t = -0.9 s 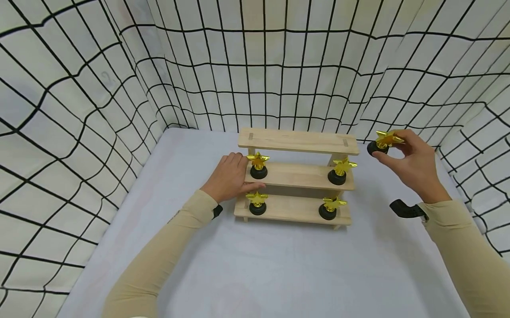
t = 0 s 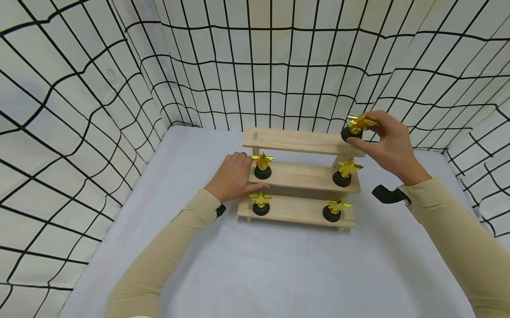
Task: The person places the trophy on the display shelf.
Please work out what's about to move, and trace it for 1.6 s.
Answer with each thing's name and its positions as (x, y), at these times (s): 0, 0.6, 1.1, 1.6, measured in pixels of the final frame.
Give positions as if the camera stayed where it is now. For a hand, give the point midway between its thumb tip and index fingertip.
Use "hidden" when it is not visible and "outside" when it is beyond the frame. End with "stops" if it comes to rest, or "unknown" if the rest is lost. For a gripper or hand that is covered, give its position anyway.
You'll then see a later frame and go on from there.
gold star trophy with black base: (355, 128) (332, 124) (316, 123) (307, 129)
right hand: (343, 132) (319, 126) (303, 126) (295, 133)

